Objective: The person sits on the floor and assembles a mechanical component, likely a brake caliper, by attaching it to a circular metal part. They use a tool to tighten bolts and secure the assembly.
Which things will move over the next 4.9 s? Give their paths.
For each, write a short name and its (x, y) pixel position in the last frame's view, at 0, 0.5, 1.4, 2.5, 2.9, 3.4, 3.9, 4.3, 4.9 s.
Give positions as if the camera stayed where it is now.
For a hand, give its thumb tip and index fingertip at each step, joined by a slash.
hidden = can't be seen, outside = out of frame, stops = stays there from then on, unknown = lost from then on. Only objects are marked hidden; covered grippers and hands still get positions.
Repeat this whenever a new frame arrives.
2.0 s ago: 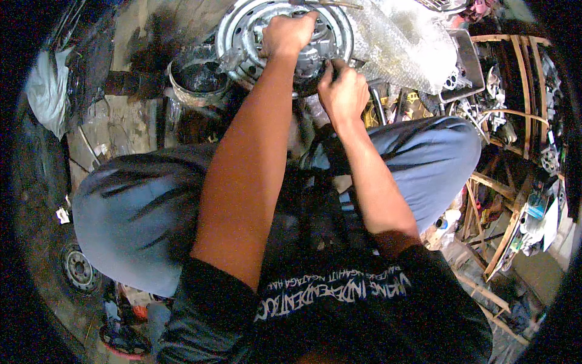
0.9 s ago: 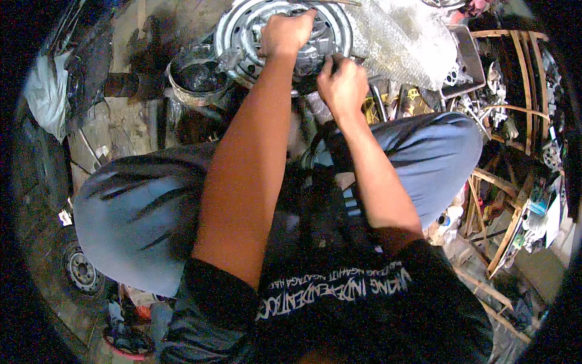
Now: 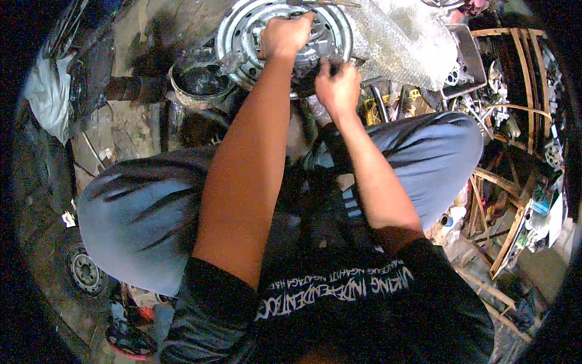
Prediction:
small thin hand tool: (332, 66) (337, 50) (337, 55) (304, 65) (329, 69) (328, 69) (320, 79) (310, 92) (330, 78)
left hand: (312, 19)/(285, 25) (311, 18)/(285, 26) (303, 3)/(291, 21) (322, 13)/(310, 20) (323, 11)/(314, 20) (311, 3)/(301, 21) (313, 5)/(301, 20) stops
right hand: (327, 62)/(330, 69) (325, 52)/(329, 55) (334, 52)/(332, 52) (306, 58)/(309, 62) (323, 63)/(326, 67) (323, 69)/(327, 68) (313, 81)/(317, 82) (302, 95)/(312, 95) (320, 75)/(328, 77)

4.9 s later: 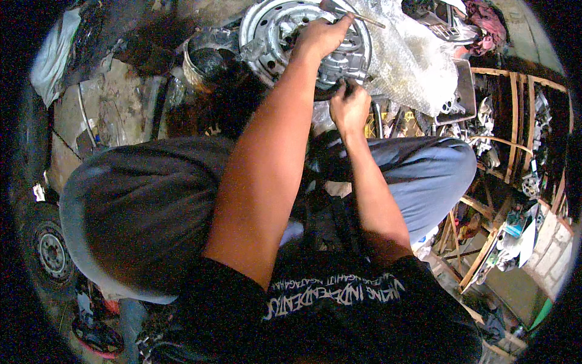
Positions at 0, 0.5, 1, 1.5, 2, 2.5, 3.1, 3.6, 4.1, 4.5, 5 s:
silver metal carburetor-like component: (336, 60) (336, 61) (333, 58) (322, 49) (322, 45) (326, 52) (312, 49) (315, 48) (341, 52) (346, 54) (356, 55)
small thin hand tool: (346, 86) (355, 95) (352, 93) (348, 93) (342, 77) (348, 76) (344, 74) (338, 70) (344, 71) (346, 72) (354, 74)
left hand: (353, 18)/(328, 27) (350, 18)/(326, 27) (344, 16)/(322, 23) (319, 2)/(302, 16) outside/(298, 10) (325, 16)/(299, 15) (306, 9)/(289, 20) (296, 14)/(261, 29) (325, 73)/(303, 22) (322, 75)/(324, 26) (342, 53)/(320, 25)
right hand: (339, 81)/(343, 84) (345, 90)/(351, 97) (348, 87)/(347, 87) (350, 87)/(351, 88) (341, 75)/(337, 75) (344, 72)/(342, 71) (340, 76)/(341, 70) (343, 68)/(341, 65) (354, 72)/(349, 70) (358, 72)/(351, 72) (360, 71)/(354, 70)

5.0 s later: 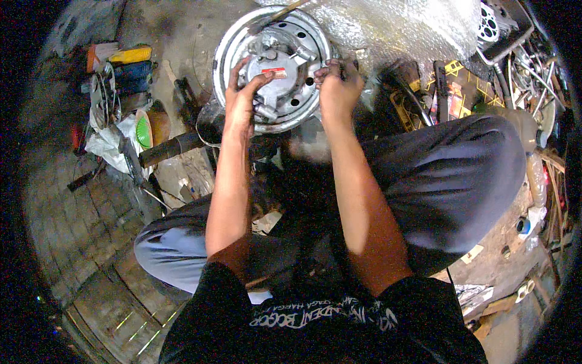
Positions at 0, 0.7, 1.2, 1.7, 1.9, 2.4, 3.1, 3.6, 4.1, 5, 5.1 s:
silver metal carburetor-like component: (276, 73) (264, 79) (257, 87) (254, 87) stops
small thin hand tool: (327, 69) (331, 72) (327, 71) (311, 66) (317, 61) (336, 68) (360, 55) (375, 56) (368, 60) (334, 43) (329, 45)
dark grimy plastic bottle with blue cap: hidden hidden hidden hidden (260, 149) (266, 143) (262, 207) (289, 175) (283, 172) (274, 160) (271, 160)
left hand: (272, 76)/(250, 60) (256, 82)/(252, 75) (254, 81)/(247, 80) (240, 86)/(243, 82) (210, 108)/(221, 103) (274, 135)/(258, 133) (248, 156)/(272, 145) (267, 118)/(293, 126) (266, 118)/(286, 120) (285, 157)/(264, 139) (281, 158)/(258, 141)
right hand: (332, 61)/(326, 65) (335, 63)/(330, 64) (333, 60)/(328, 62) (314, 55)/(310, 55) (318, 52)/(313, 50) (341, 67)/(339, 51) (368, 43)/(363, 35) (386, 46)/(379, 38) (372, 51)/(361, 46) (332, 41)/(331, 38) (327, 46)/(326, 45)

